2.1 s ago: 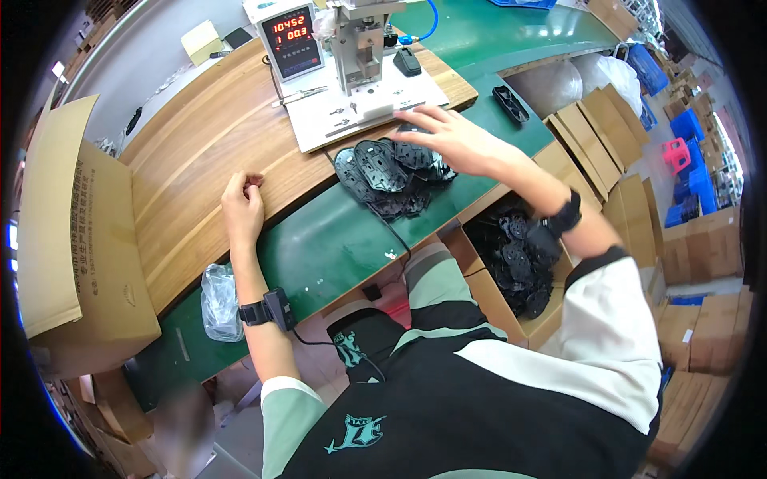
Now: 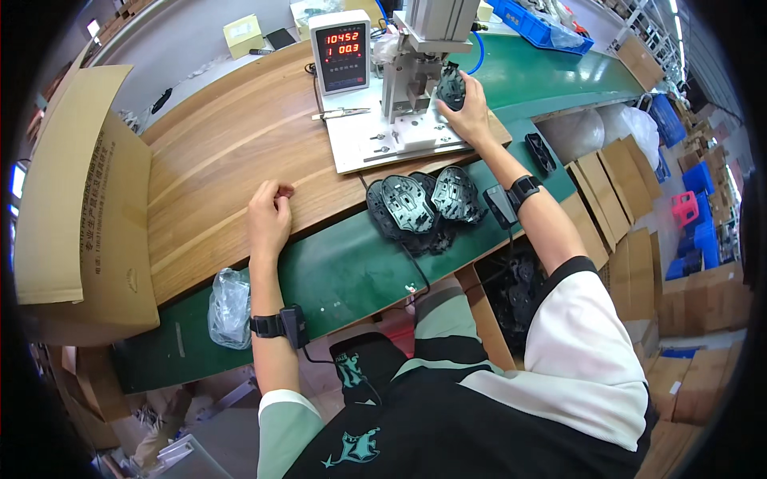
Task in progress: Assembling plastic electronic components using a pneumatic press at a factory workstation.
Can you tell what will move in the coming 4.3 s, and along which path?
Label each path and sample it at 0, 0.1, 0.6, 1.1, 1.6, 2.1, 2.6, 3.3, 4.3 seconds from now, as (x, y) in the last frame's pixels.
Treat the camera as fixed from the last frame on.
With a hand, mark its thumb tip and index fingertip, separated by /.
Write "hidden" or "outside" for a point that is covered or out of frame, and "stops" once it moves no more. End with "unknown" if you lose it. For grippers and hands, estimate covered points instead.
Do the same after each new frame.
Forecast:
black plastic mouse base plate: (451, 86) (450, 87) (492, 98) (530, 279) hidden hidden hidden hidden hidden
black plastic mouse base plate: (454, 194) (454, 194) (454, 194) (454, 194) (450, 190) (459, 169) (469, 85) (445, 89) (439, 87)
right hand: (438, 100)/(462, 72) (437, 99)/(460, 72) (482, 118)/(498, 98) (525, 279)/(542, 266) (466, 218)/(429, 194) (457, 166)/(453, 144) (454, 47)/(464, 61) (434, 85)/(461, 60) (430, 97)/(456, 72)

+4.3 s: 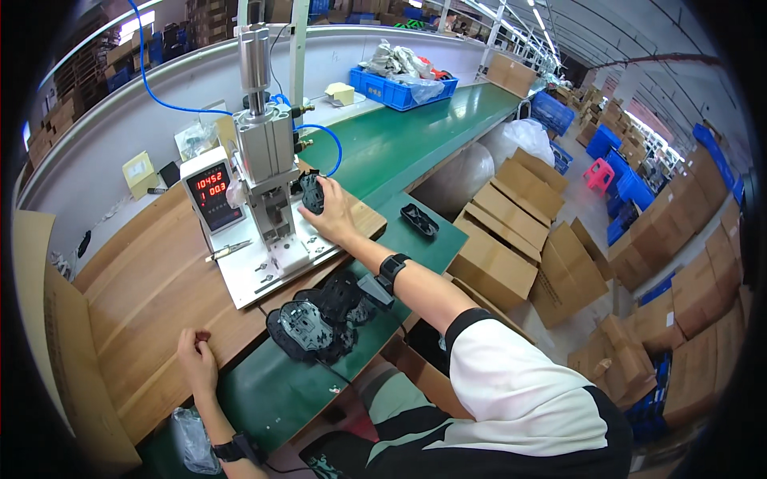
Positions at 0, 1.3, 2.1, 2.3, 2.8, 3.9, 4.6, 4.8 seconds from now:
black plastic mouse base plate: (306, 325) (306, 325) (305, 322) (303, 317) (293, 347) (320, 194) (304, 192) (310, 187)
left hand: (199, 342)/(203, 338) (197, 342)/(201, 337) (200, 336)/(205, 332) (201, 336)/(206, 331) (251, 341)/(257, 334) (231, 334)/(237, 330) (226, 336)/(234, 336) (225, 337)/(233, 337)
right hand: (303, 208)/(321, 175) (415, 358)/(431, 333) (316, 349)/(307, 314) (321, 337)/(316, 317) (304, 365)/(299, 350) (328, 178)/(333, 166) (297, 210)/(316, 170) (299, 204)/(321, 168)

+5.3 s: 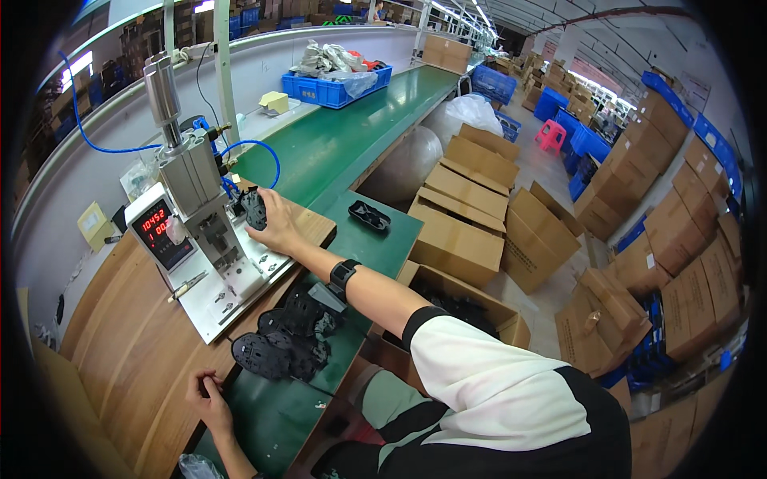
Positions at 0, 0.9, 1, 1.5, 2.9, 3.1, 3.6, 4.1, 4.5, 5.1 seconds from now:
black plastic mouse base plate: (253, 210) (254, 211) (254, 210) (397, 312) hidden hidden hidden hidden hidden hidden
black plastic mouse base plate: (260, 356) (260, 356) (260, 356) (260, 356) (256, 354) (250, 350) (278, 215) (271, 204) (255, 211) (259, 210)
left hand: (206, 374)/(213, 373) (205, 373)/(212, 372) (204, 372)/(212, 371) (209, 372)/(216, 371) (252, 369)/(230, 345) (245, 368)/(230, 359) (248, 369)/(238, 358) (241, 368)/(238, 362) (237, 375)/(237, 371) (237, 372)/(239, 369)
right hand: (248, 228)/(258, 189) (249, 230)/(256, 193) (249, 228)/(256, 192) (387, 329)/(399, 297) (300, 347)/(272, 338) (288, 350)/(262, 332) (283, 191)/(278, 185) (267, 180)/(270, 174) (250, 232)/(262, 188) (255, 228)/(263, 191)

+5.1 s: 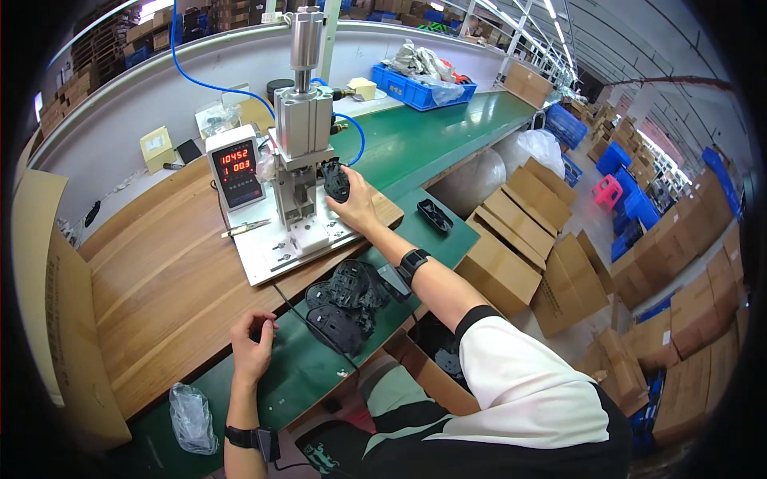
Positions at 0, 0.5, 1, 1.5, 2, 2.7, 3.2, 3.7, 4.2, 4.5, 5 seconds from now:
black plastic mouse base plate: (336, 181) (334, 182) (350, 178) (486, 348) hidden hidden hidden hidden hidden hidden hidden
black plastic mouse base plate: (350, 284) (350, 284) (350, 284) (350, 284) (350, 284) (346, 287) (334, 294) (346, 285) (340, 273) (380, 182) (342, 177)
black plastic mouse base plate: hidden hidden hidden hidden hidden hidden (315, 297) (292, 274) (273, 280) (272, 286) (277, 294)
left hand: (268, 321)/(271, 319) (268, 320)/(272, 319) (272, 324)/(275, 323) (272, 326)/(277, 323) (298, 343)/(302, 316) (310, 339)/(297, 308) (326, 325)/(317, 298) (288, 294)/(280, 284) (276, 306)/(264, 291) (273, 308)/(264, 301) (278, 315)/(269, 308)
right hand: (326, 196)/(343, 165) (327, 197)/(343, 167) (338, 193)/(355, 173) (476, 348)/(490, 340) (358, 337)/(356, 298) (359, 321)/(343, 303) (344, 296)/(328, 280) (356, 295)/(335, 273) (352, 286)/(326, 262) (363, 202)/(383, 168) (325, 192)/(352, 151)

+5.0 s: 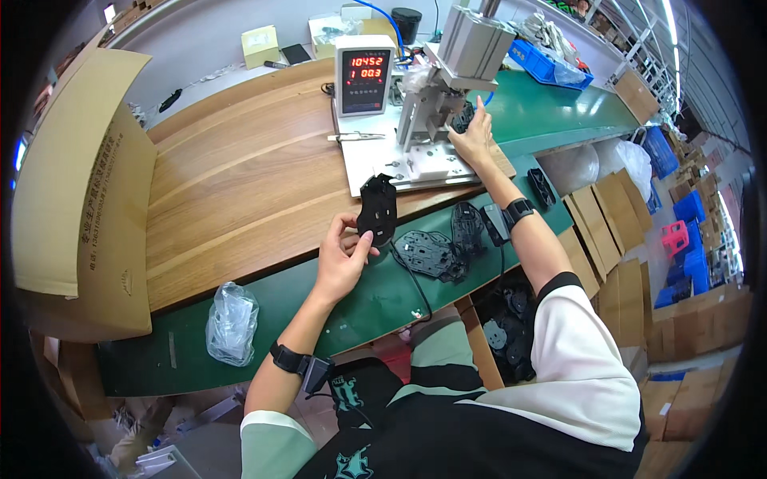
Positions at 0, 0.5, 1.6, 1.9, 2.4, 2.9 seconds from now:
black plastic mouse base plate: (463, 117) (474, 114) (455, 114) (453, 114) (457, 115) (479, 109)

